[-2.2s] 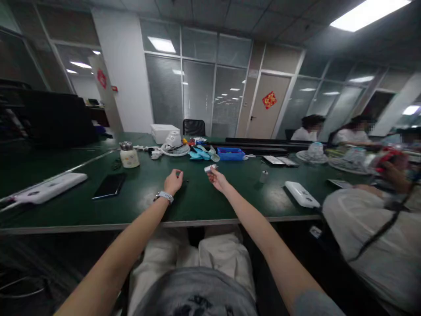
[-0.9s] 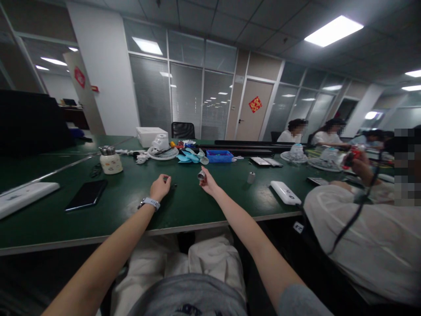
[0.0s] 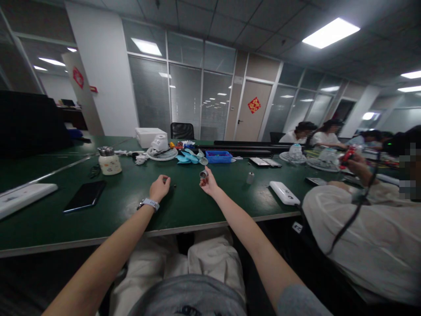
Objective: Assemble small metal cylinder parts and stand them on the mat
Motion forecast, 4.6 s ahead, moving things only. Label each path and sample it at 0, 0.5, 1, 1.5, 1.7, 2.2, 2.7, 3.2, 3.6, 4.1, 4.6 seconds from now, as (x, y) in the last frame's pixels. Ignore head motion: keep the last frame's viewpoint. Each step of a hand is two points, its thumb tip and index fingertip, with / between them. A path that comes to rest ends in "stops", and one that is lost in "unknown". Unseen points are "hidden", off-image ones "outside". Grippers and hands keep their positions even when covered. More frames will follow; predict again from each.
small metal cylinder: (203, 175) (199, 173) (199, 174) (199, 174) (198, 176) (206, 173) (239, 173) stops
right hand: (206, 167)/(204, 175) (204, 167)/(202, 174) (203, 167)/(201, 174) (204, 168)/(201, 174) (203, 168)/(201, 175) (204, 167)/(205, 172) (236, 171)/(241, 170) (235, 174)/(243, 168) (236, 171)/(246, 170) (218, 168)/(220, 160) (172, 185)/(175, 185)

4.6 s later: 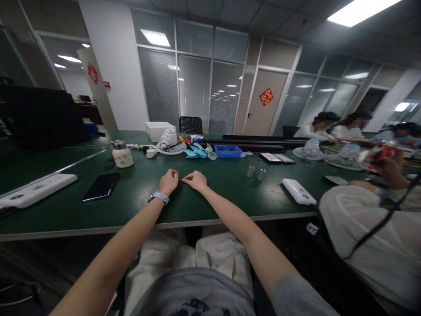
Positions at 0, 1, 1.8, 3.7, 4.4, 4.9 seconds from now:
small metal cylinder: (261, 175) hidden (261, 173) (192, 177) (205, 171) (210, 172)
left hand: (176, 174)/(178, 174) (176, 175)/(178, 175) (176, 175)/(178, 175) (185, 177)/(183, 178) stops
right hand: (182, 180)/(184, 179) (255, 164)/(255, 165) (260, 171)/(268, 170) (188, 183)/(193, 176) (208, 167)/(204, 170) (213, 167)/(207, 169)

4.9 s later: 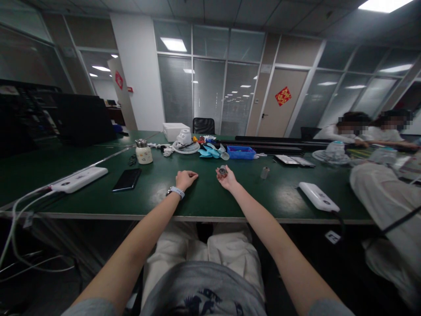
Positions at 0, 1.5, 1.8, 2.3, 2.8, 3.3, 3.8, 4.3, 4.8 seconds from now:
small metal cylinder: (223, 171) (218, 169) (218, 169) (220, 169) (243, 163) (274, 175) stops
left hand: (198, 175)/(196, 175) (190, 171)/(190, 173) (189, 171)/(190, 173) (190, 172)/(190, 173) stops
right hand: (226, 166)/(220, 168) (214, 172)/(216, 166) (213, 172)/(217, 165) (221, 165)/(220, 166) (239, 160)/(245, 160) (272, 174)/(277, 172) (228, 170)/(228, 165) (202, 172)/(203, 174) (276, 169)/(277, 170)

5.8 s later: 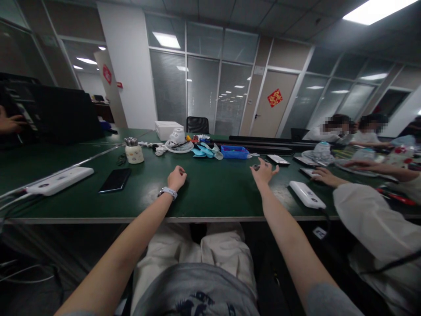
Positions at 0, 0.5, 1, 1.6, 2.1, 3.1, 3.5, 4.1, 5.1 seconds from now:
small metal cylinder: (257, 169) (203, 171) (201, 171) (200, 173) (200, 174) (205, 171) (206, 170) (209, 168) (214, 169)
left hand: (184, 174)/(184, 172) (195, 169)/(195, 169) (199, 169)/(198, 169) (188, 175)/(185, 176) (177, 170)/(180, 170) (179, 171)/(182, 172) stops
right hand: (253, 166)/(259, 159) (197, 171)/(201, 160) (196, 178)/(199, 163) (195, 178)/(200, 164) (196, 179)/(200, 175) (201, 173)/(204, 170) (203, 171)/(205, 168) (207, 166)/(206, 167) (215, 161)/(207, 167)

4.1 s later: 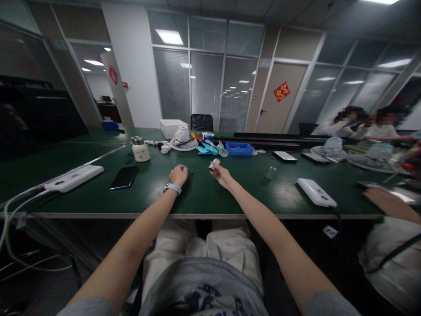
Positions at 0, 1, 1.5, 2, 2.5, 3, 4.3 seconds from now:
small metal cylinder: (214, 165) (219, 166) (212, 168) (211, 168) (251, 164) (261, 167) hidden
right hand: (211, 163)/(211, 164) (220, 158)/(212, 164) (206, 172)/(208, 167) (206, 172)/(207, 166) (247, 162)/(250, 161) (257, 167)/(267, 163) (264, 162)/(264, 163)

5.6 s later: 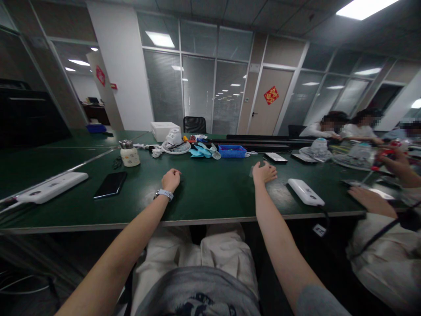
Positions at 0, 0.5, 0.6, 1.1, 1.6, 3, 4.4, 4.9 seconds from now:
small metal cylinder: hidden (264, 172) (264, 172) (215, 166) (196, 176) (202, 175) (210, 171) (212, 172)
left hand: (177, 173)/(180, 174) (177, 173)/(180, 174) (177, 173)/(180, 174) (183, 172)/(185, 172) (195, 171)/(194, 173) (188, 174)/(185, 176) (183, 172)/(184, 175) (183, 173)/(185, 175)
right hand: (260, 164)/(265, 163) (261, 172)/(269, 172) (261, 173)/(269, 173) (209, 166)/(213, 163) (190, 181)/(194, 176) (196, 180)/(201, 174) (212, 166)/(210, 169) (216, 165)/(213, 169)

